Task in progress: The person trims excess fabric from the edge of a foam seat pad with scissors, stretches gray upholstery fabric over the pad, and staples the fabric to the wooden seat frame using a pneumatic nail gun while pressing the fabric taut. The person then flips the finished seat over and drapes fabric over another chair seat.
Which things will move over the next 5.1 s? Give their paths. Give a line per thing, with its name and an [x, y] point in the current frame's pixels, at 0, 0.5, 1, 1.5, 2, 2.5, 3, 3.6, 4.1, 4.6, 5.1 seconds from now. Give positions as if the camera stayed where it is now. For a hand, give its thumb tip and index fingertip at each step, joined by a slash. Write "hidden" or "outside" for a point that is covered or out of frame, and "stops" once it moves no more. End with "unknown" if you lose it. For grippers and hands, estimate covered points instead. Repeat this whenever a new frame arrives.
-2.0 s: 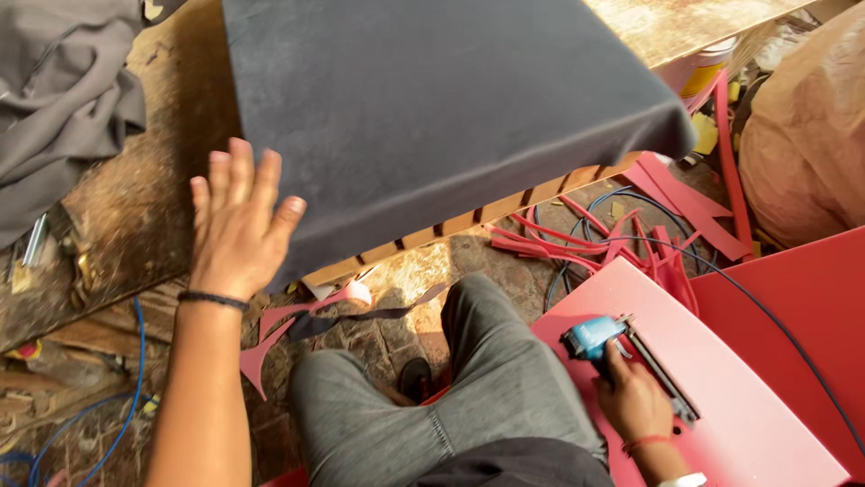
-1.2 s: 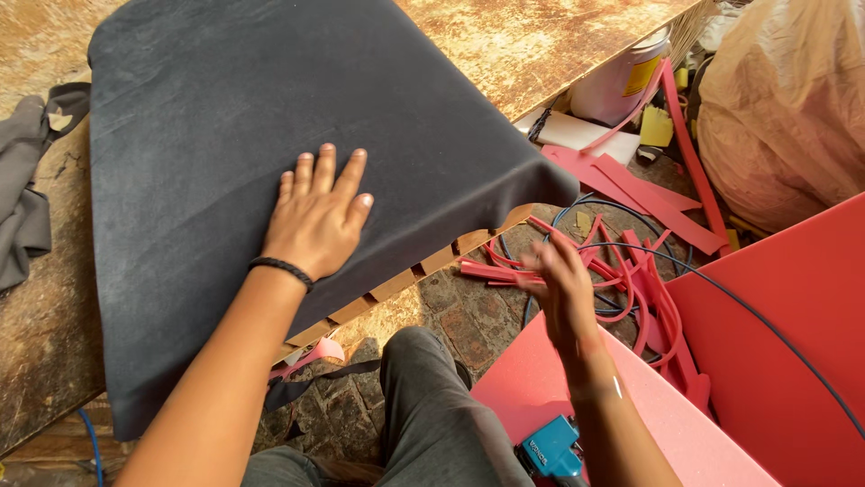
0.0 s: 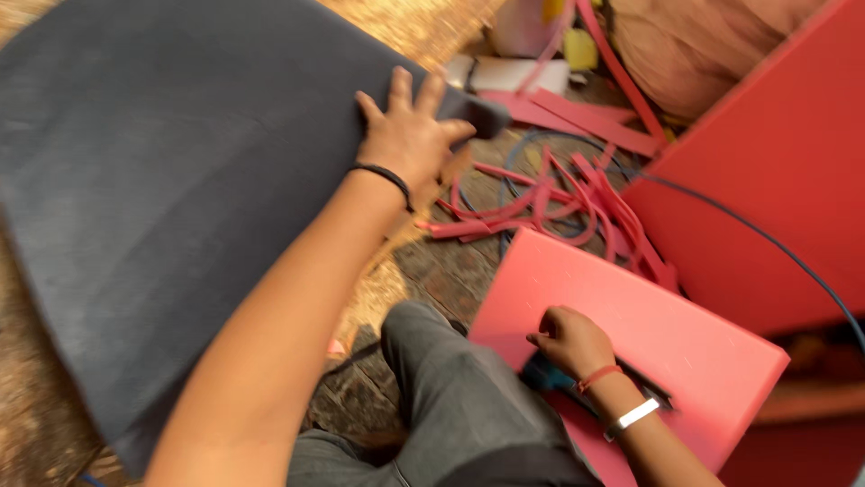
blue pneumatic staple gun: [561, 372] [567, 359] [509, 192] [498, 225] [542, 343] [515, 327] [515, 327] [552, 364] [542, 342] [461, 220] [423, 249]
left hand: [447, 150]/[464, 130] [444, 152]/[466, 126] [443, 155]/[471, 111] [448, 177]/[444, 98] [203, 243]/[171, 203] [175, 269]/[139, 236] [324, 219]/[318, 166] [369, 203]/[407, 167] [374, 193]/[430, 161] [387, 202]/[425, 146] [379, 208]/[411, 138]
right hand: [530, 337]/[545, 329] [570, 378]/[578, 342] [492, 214]/[492, 195] [490, 237]/[492, 233] [552, 364]/[554, 327] [377, 220]/[374, 218] [387, 234]/[390, 252] [495, 326]/[507, 321] [541, 358]/[562, 321] [459, 229]/[463, 222] [433, 257]/[432, 234]

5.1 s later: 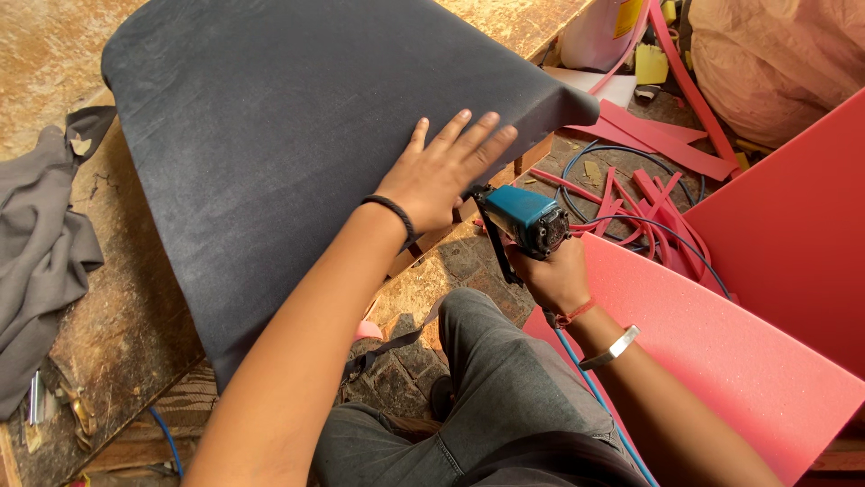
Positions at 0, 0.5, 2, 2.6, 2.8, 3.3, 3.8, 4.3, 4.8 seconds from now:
blue pneumatic staple gun: [522, 227] [470, 261] [370, 338] [427, 288] [438, 287] [547, 221] [604, 145] [468, 239] [469, 277]
wooden seat covered in gray fabric: [311, 115] [311, 115] [311, 115] [311, 115] [311, 115] [311, 115] [306, 112] [227, 154] [215, 173]
left hand: [461, 194]/[508, 126] [413, 216]/[423, 158] [333, 208]/[328, 173] [332, 211]/[328, 179] [329, 216]/[321, 181] [396, 264]/[360, 206] [387, 270]/[364, 251] [255, 294]/[207, 264] [386, 245]/[368, 236]
right hand: [508, 248]/[510, 225] [470, 281]/[481, 272] [423, 341]/[407, 299] [448, 300]/[453, 276] [454, 301]/[462, 279] [537, 232]/[540, 228] [593, 165]/[590, 160] [472, 267]/[458, 253] [465, 299]/[447, 293]

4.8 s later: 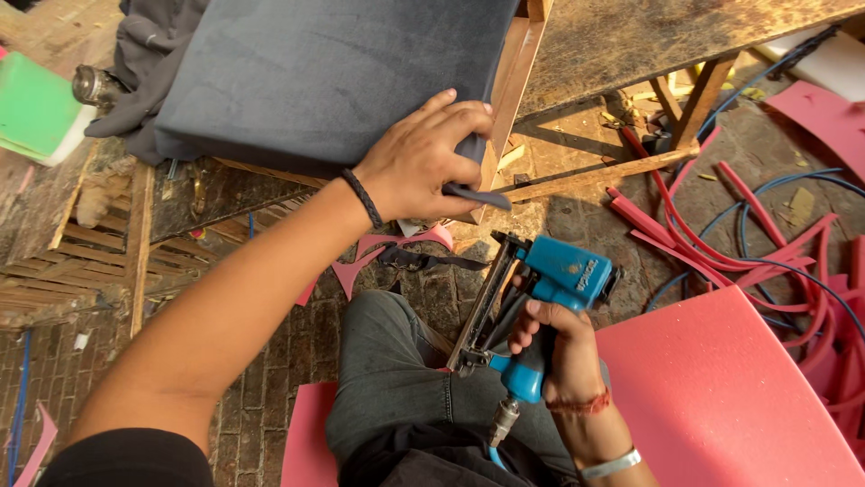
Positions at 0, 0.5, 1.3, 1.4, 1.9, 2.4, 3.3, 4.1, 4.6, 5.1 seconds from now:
blue pneumatic staple gun: [541, 295] [525, 247] [531, 241] [530, 241] [532, 256] [604, 332] outside stops
wooden seat covered in gray fabric: [358, 47] [358, 47] [358, 47] [358, 47] [358, 47] [358, 47] [315, 55] outside outside [443, 6]
left hand: [477, 203]/[463, 184] [469, 172]/[502, 121] [450, 178]/[479, 115] [441, 175]/[471, 104] [423, 160]/[457, 80] [449, 154]/[474, 107] [455, 232]/[469, 194] [220, 74]/[195, 57] [213, 82]/[201, 109] [428, 251]/[403, 209]
right hand: [529, 302]/[515, 282] [505, 249]/[490, 234] [511, 247]/[493, 232] [512, 249]/[493, 236] [517, 255]/[500, 242] [615, 328]/[615, 300] [616, 417]/[638, 394] [347, 210]/[317, 145] [361, 202]/[354, 124] unknown

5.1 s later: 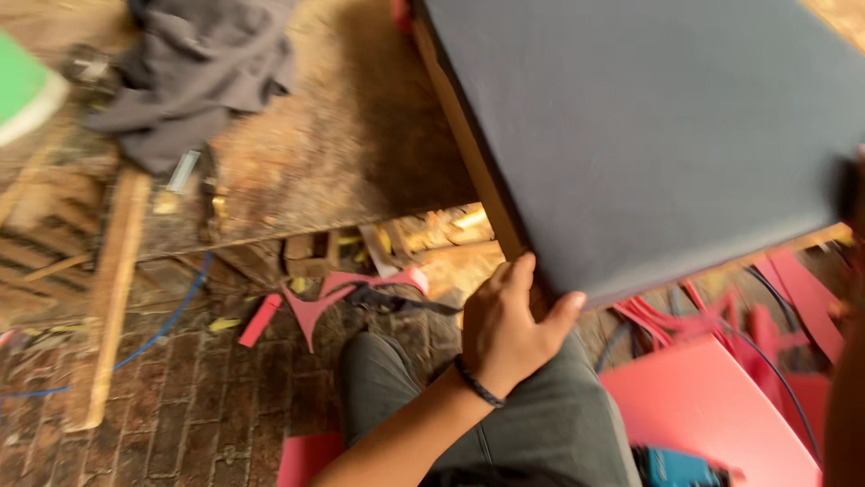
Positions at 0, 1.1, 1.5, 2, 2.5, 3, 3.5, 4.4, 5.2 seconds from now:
blue pneumatic staple gun: [680, 469] [680, 469] [680, 469] outside [609, 453] [584, 404] [617, 452] [597, 426] [596, 424]
wooden seat covered in gray fabric: [649, 101] [667, 208] stops
left hand: [571, 293]/[528, 253] [601, 334]/[595, 328] [593, 311]/[588, 309] [600, 311]/[586, 306] [597, 304]/[584, 298] [578, 292]/[581, 285] [608, 347]/[601, 320] [584, 305]/[601, 303] [574, 295]/[572, 288]

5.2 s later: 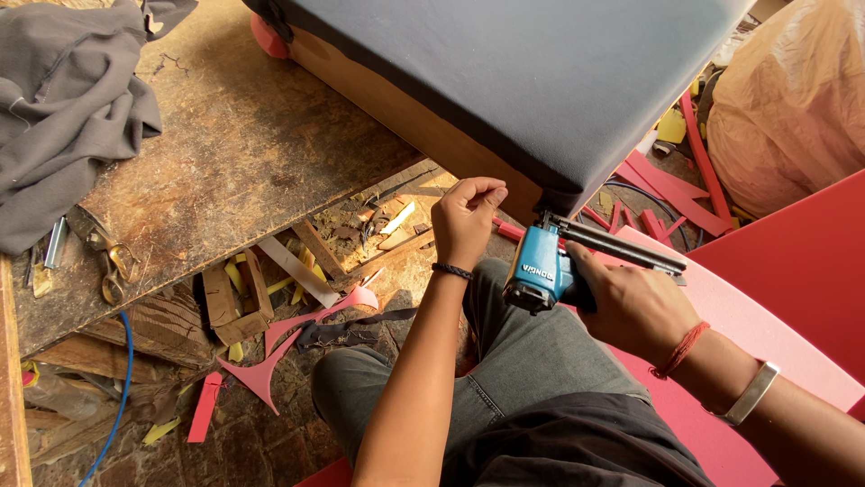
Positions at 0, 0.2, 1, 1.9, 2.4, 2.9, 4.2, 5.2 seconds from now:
blue pneumatic staple gun: [561, 266] [557, 264] [632, 293] hidden hidden hidden hidden hidden
wooden seat covered in gray fabric: [527, 47] [527, 47] [527, 47] outside outside outside outside outside
left hand: [504, 189]/[500, 185] [502, 201]/[499, 196] [485, 228]/[486, 228] [456, 216]/[458, 217] [414, 179]/[417, 177] [380, 56]/[351, 41] outside/[296, 18] [289, 10]/[285, 29]
right hand: [584, 295]/[570, 238] [583, 296]/[573, 244] [629, 337]/[650, 286] [512, 147]/[501, 97] [632, 153]/[623, 85] [623, 100]/[643, 16] [592, 83]/[573, 17] [601, 86]/[581, 22]

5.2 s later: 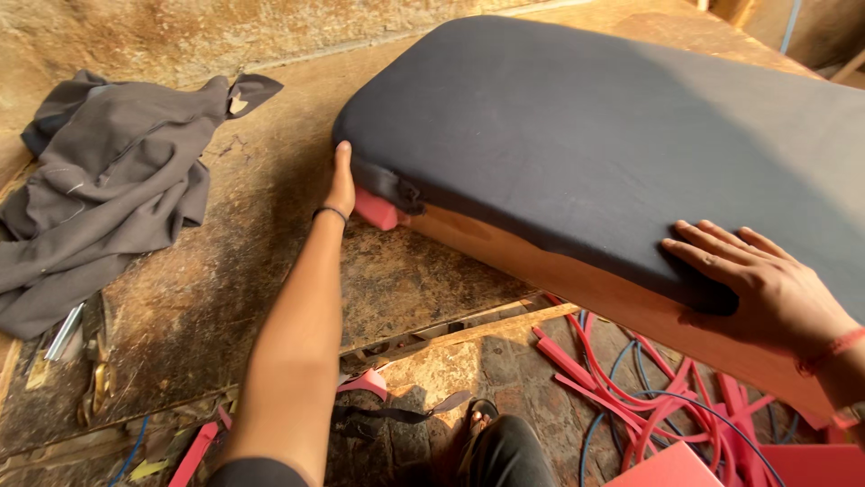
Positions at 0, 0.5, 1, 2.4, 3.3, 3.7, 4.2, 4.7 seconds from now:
wooden seat covered in gray fabric: [622, 169] [596, 195] [596, 199] [632, 192] [642, 181] [667, 211] stops
left hand: [343, 141]/[342, 146] [339, 307]/[336, 313] [626, 292]/[637, 276] [599, 267]/[600, 270] [603, 267]/[599, 270] [493, 226]/[472, 181] [627, 295]/[667, 260] [619, 317]/[682, 293]
right hand: [680, 315]/[665, 237] [771, 295]/[759, 209] [702, 307]/[747, 233] [673, 288]/[678, 278] [641, 270]/[653, 269] [667, 286]/[675, 293] [658, 304]/[674, 313] outside

